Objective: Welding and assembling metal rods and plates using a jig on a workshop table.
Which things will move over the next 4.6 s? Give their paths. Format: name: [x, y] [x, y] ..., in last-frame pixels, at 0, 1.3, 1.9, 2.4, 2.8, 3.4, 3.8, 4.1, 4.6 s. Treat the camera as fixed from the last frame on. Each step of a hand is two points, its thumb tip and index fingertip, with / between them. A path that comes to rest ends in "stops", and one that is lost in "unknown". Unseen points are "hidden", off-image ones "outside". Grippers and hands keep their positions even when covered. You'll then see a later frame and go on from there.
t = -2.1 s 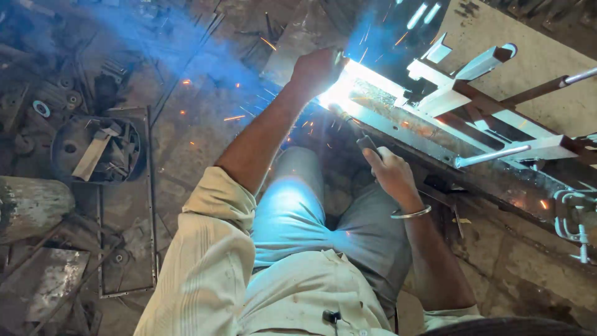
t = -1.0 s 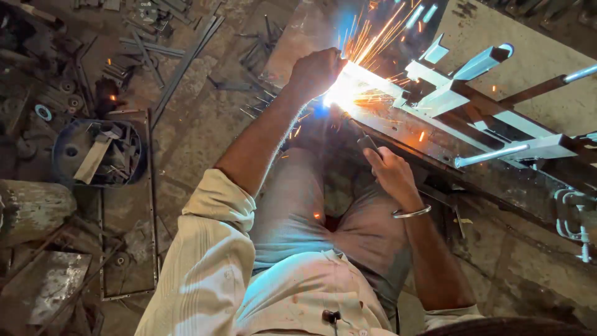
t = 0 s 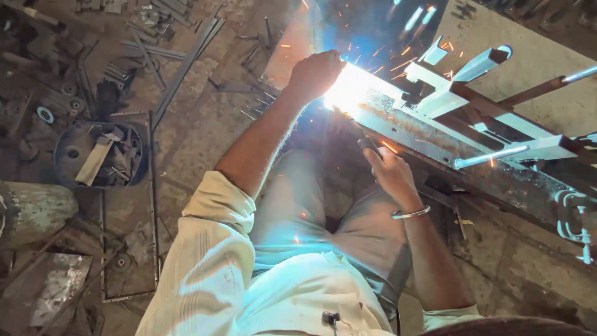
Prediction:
welding torch: [364, 141] [366, 143] [368, 184] [360, 197] [358, 195] [363, 194] [365, 188] [361, 180] [363, 175]
flat steel bar with end pins: [396, 131] [397, 136] [385, 124] [383, 134] [373, 142] [372, 140] [347, 120] [295, 101] [161, 108]
left hand: [344, 64]/[334, 63] [344, 64]/[335, 61] [340, 45]/[329, 50] [306, 63]/[301, 88] [300, 65]/[293, 87] [304, 59]/[295, 81] [277, 34]/[273, 63] outside/[197, 36] outside
right hand: [367, 150]/[372, 164] [368, 153]/[374, 163] [367, 196]/[382, 188] [356, 208]/[376, 197] [354, 210]/[373, 199] [355, 207]/[376, 197] [363, 196]/[383, 191] [359, 190]/[377, 183] [362, 184]/[380, 176]

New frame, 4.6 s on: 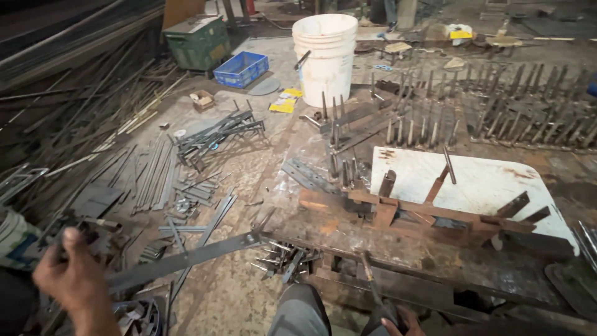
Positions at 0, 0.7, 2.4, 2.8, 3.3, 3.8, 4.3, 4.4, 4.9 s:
welding torch: [382, 306] [424, 307] [350, 284] [339, 287] [334, 281] [328, 282] [326, 292] stops
flat steel bar with end pins: [185, 260] outside hidden hidden hidden hidden hidden hidden hidden
left hand: [74, 240]/[85, 257] [155, 288]/[148, 306] unknown
right hand: [385, 315]/[401, 302] [412, 315]/[424, 309] [348, 292]/[366, 290] [336, 293]/[358, 289] [328, 288]/[350, 286] [326, 293]/[345, 281] [326, 295]/[341, 287] [323, 298]/[341, 287] [319, 298]/[339, 288]

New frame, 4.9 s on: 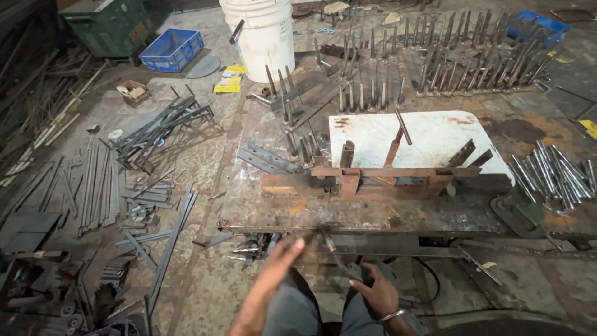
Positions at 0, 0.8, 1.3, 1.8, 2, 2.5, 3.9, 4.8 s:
welding torch: [351, 273] [354, 280] [351, 274] [348, 272] [351, 272] [418, 218] [410, 130] [404, 130]
left hand: [294, 241]/[294, 235] [279, 217]/[286, 173] [145, 103]/[131, 80] [297, 233]/[303, 233] [308, 253]/[317, 254] [311, 260]/[320, 263] [305, 264]/[314, 267] [328, 258]/[334, 261]
right hand: [351, 280]/[366, 263] [354, 288]/[367, 270] [351, 281]/[365, 266] [350, 280]/[363, 263] [355, 281]/[368, 264] [418, 235]/[419, 231] [405, 143]/[412, 127] [407, 139]/[406, 135]

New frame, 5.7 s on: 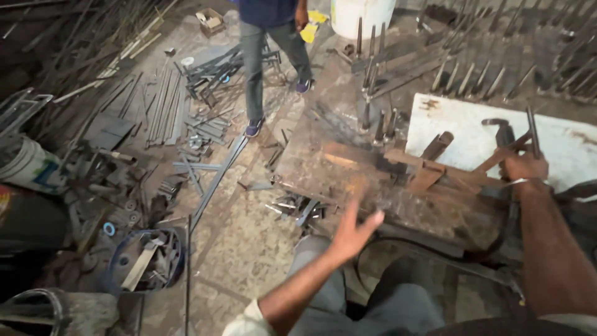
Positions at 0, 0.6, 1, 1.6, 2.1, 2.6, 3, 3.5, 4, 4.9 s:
welding torch: [506, 142] [486, 147] [496, 143] [506, 156] [504, 154] [505, 156] [507, 158] [509, 165] [509, 162] [510, 173]
flat steel bar with end pins: [387, 54] [387, 54] [387, 54] [387, 54] [387, 54] [387, 54] [387, 54] [383, 71] [384, 71] [408, 79]
left hand: [380, 217]/[362, 193] [395, 159]/[377, 129] [378, 276]/[376, 268] [378, 259]/[377, 253] [379, 236]/[380, 232] [361, 185]/[365, 183] [370, 88]/[366, 91] [374, 80]/[359, 78] [376, 82]/[363, 87] [367, 34]/[361, 46]
right hand: [496, 150]/[505, 153] [481, 154]/[499, 153] [488, 154]/[507, 153] [497, 167]/[513, 169] [495, 166]/[513, 169] [497, 167]/[514, 170] [498, 172]/[515, 175] [497, 180]/[518, 179] [496, 176]/[516, 175] [497, 173]/[515, 174]

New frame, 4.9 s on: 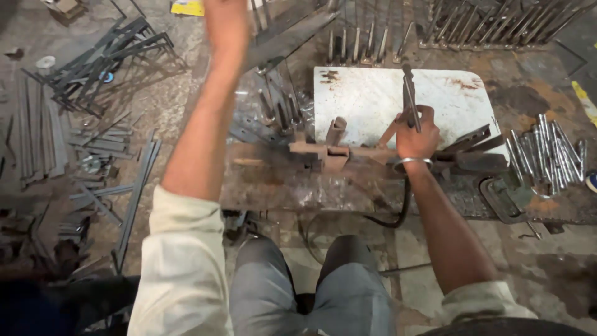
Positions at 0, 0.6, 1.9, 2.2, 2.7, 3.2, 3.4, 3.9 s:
welding torch: [410, 110] [459, 269] [330, 261] [329, 260] [307, 225] [307, 228] stops
flat steel bar with end pins: [289, 37] [299, 183] [313, 203] [316, 203] [320, 215] [317, 211] [318, 212] [321, 207]
left hand: outside/[220, 9] [130, 160]/[144, 188] [242, 196]/[231, 189] [253, 195]/[245, 196] [255, 245]/[247, 231] [254, 246]/[246, 231] [256, 246]/[248, 231] [259, 245]/[249, 231]
right hand: [400, 114]/[415, 110] [428, 258]/[455, 249] [334, 282]/[339, 253] [333, 279]/[338, 252] [313, 241]/[327, 246] [313, 241]/[328, 250] [312, 244]/[324, 249] [308, 242]/[321, 250]

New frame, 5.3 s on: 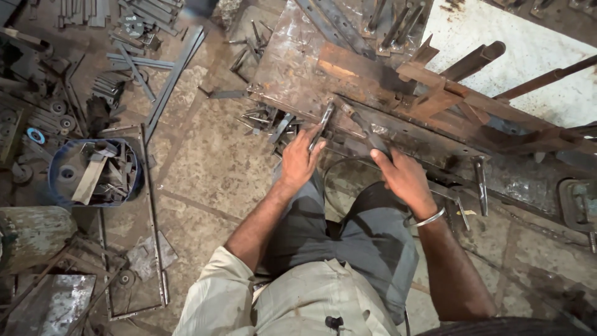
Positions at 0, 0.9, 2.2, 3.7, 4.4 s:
welding torch: [375, 140] [371, 136] [372, 136] [364, 139] [362, 142]
left hand: [324, 144]/[320, 126] [321, 139]/[317, 121] [319, 134]/[316, 117] [322, 118]/[319, 105] [323, 110]/[318, 100]
right hand: [375, 153]/[382, 157] [371, 151]/[380, 158] [371, 150]/[374, 155] [366, 153]/[372, 162] [364, 154]/[369, 159]

